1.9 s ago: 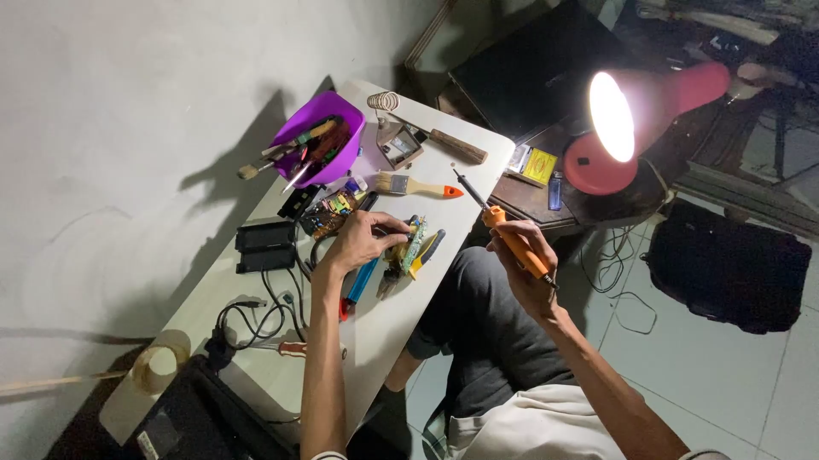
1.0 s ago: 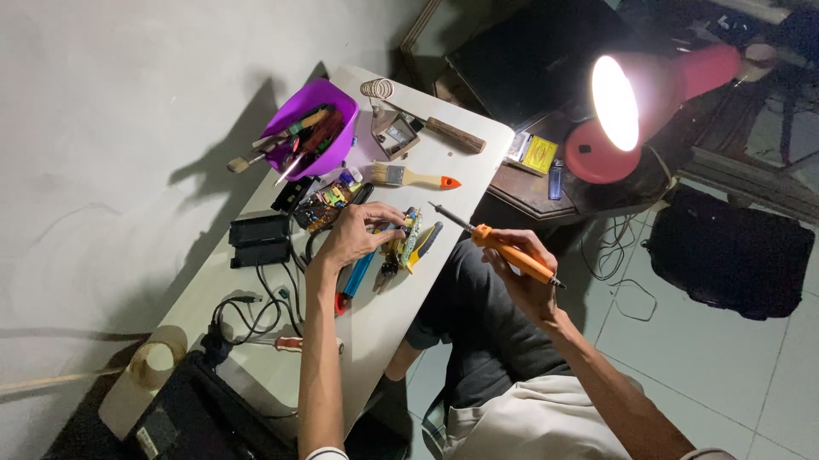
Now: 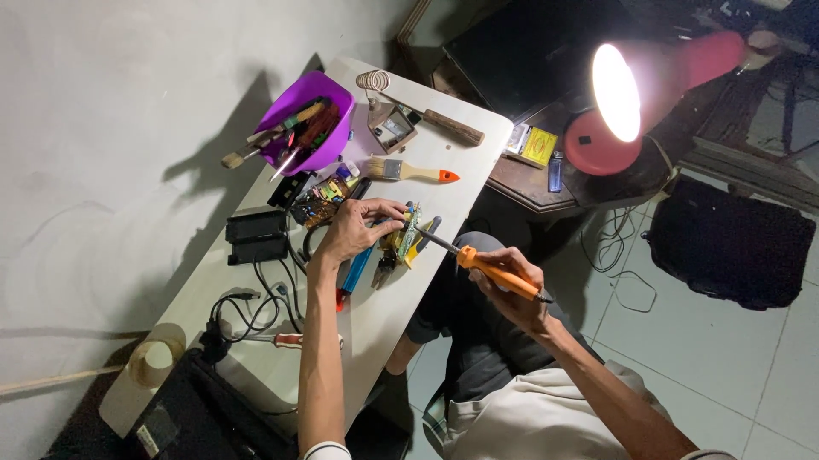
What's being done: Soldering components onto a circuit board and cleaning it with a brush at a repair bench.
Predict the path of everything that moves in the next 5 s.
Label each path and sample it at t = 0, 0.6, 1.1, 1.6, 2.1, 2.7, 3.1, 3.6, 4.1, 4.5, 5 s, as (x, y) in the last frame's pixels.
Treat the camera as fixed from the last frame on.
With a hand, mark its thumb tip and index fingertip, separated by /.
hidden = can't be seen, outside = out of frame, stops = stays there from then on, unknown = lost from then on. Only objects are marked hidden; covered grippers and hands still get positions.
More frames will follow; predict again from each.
orange soldering iron: (482, 266) (477, 265) (475, 264) (477, 265) (488, 258) (494, 253) (499, 256) stops
left hand: (405, 222)/(404, 218) (402, 226)/(401, 218) (402, 227)/(402, 219) (398, 225)/(403, 210) (357, 215)/(358, 206) (343, 265)/(343, 263) (287, 281)/(292, 275) (318, 292)/(316, 293) (325, 290)/(324, 289) (326, 287)/(324, 287) (281, 247)/(284, 249)
right hand: (471, 272)/(474, 252) (470, 274)/(475, 253) (468, 273)/(471, 254) (469, 272)/(474, 254) (480, 265)/(487, 247) (487, 260)/(495, 242) (491, 260)/(499, 243) stops

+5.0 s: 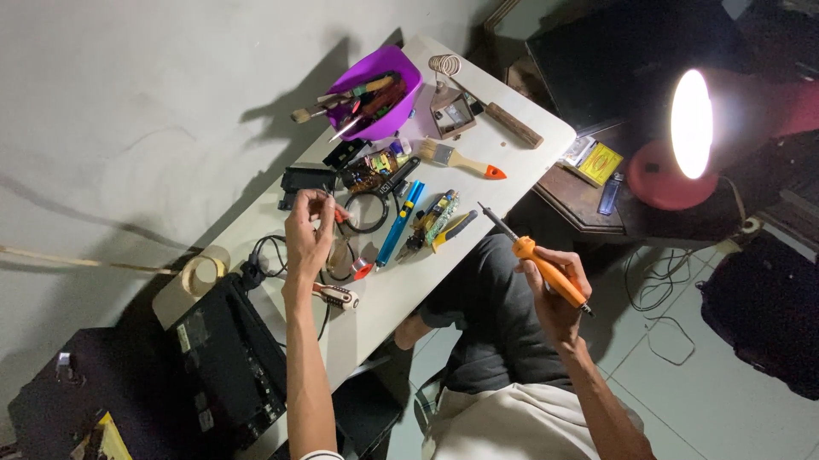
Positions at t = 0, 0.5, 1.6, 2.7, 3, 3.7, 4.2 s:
orange soldering iron: (535, 258) (538, 256) (541, 257) (525, 260) (521, 260) (514, 261) (502, 261)
left hand: (331, 200)/(334, 203) (395, 214)/(412, 192) (429, 226)/(433, 220) (429, 242)/(432, 219) (428, 245)/(433, 218) (435, 248)/(434, 219) (434, 248)/(433, 221)
right hand: (526, 261)/(539, 245) (529, 260)/(543, 242) (532, 259)/(545, 242) (516, 262)/(528, 244) (514, 262)/(525, 247) (505, 262)/(515, 246) (490, 266)/(498, 251)

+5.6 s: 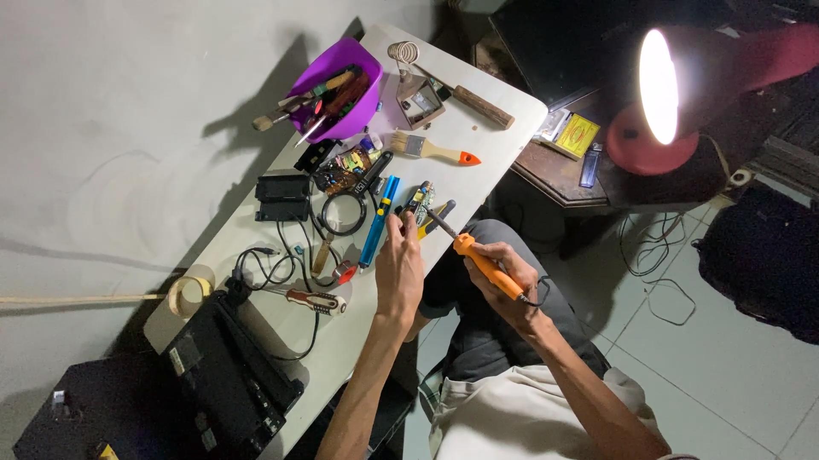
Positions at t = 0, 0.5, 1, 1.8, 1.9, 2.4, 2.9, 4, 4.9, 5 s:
right hand: (470, 262)/(474, 244) (466, 259)/(471, 244) (472, 255)/(476, 242) (475, 248)/(482, 233) stops

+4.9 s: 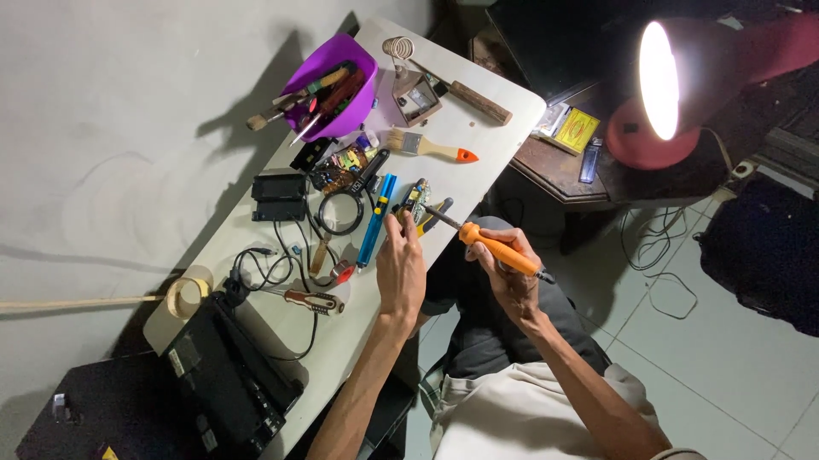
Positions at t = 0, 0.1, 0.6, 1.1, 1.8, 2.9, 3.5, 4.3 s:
left hand: (417, 241)/(411, 214) (417, 240)/(411, 214) (417, 238)/(411, 213) (415, 239)/(409, 212) (412, 240)/(408, 212) (406, 234)/(406, 213) (399, 231)/(402, 214) (403, 241)/(402, 214)

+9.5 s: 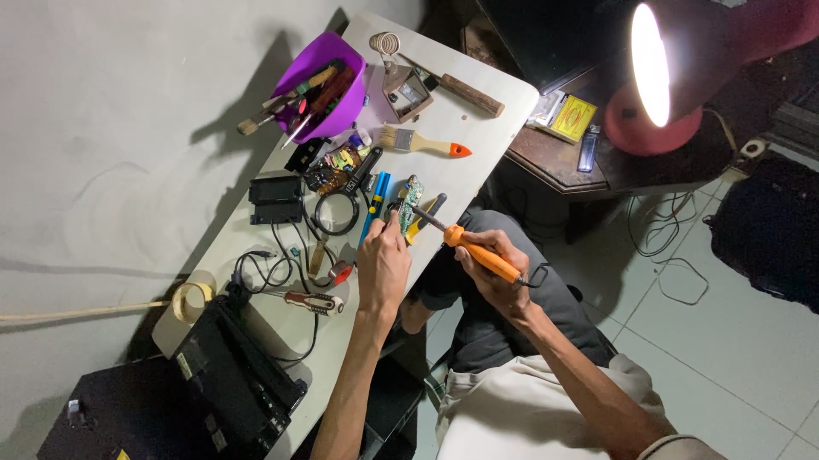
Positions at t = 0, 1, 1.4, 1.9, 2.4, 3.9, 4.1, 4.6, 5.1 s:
orange soldering iron: (466, 243) (465, 242) (463, 244) (462, 246) (459, 248) (493, 249) (502, 249) (509, 254) (526, 252)
left hand: (395, 232)/(395, 212) (404, 237)/(398, 209) (409, 234)/(400, 209) (408, 227)/(398, 208) (406, 224)/(399, 204) (370, 241)/(368, 228) (358, 247)/(358, 236) (378, 230)/(369, 223) (415, 237)/(414, 233)
right hand: (457, 246)/(463, 226) (459, 246)/(466, 229) (456, 246)/(464, 229) (454, 249)/(463, 230) (451, 254)/(457, 231) (482, 251)/(490, 236) (494, 251)/(502, 235) (503, 259)/(510, 240) (519, 257)/(530, 238)

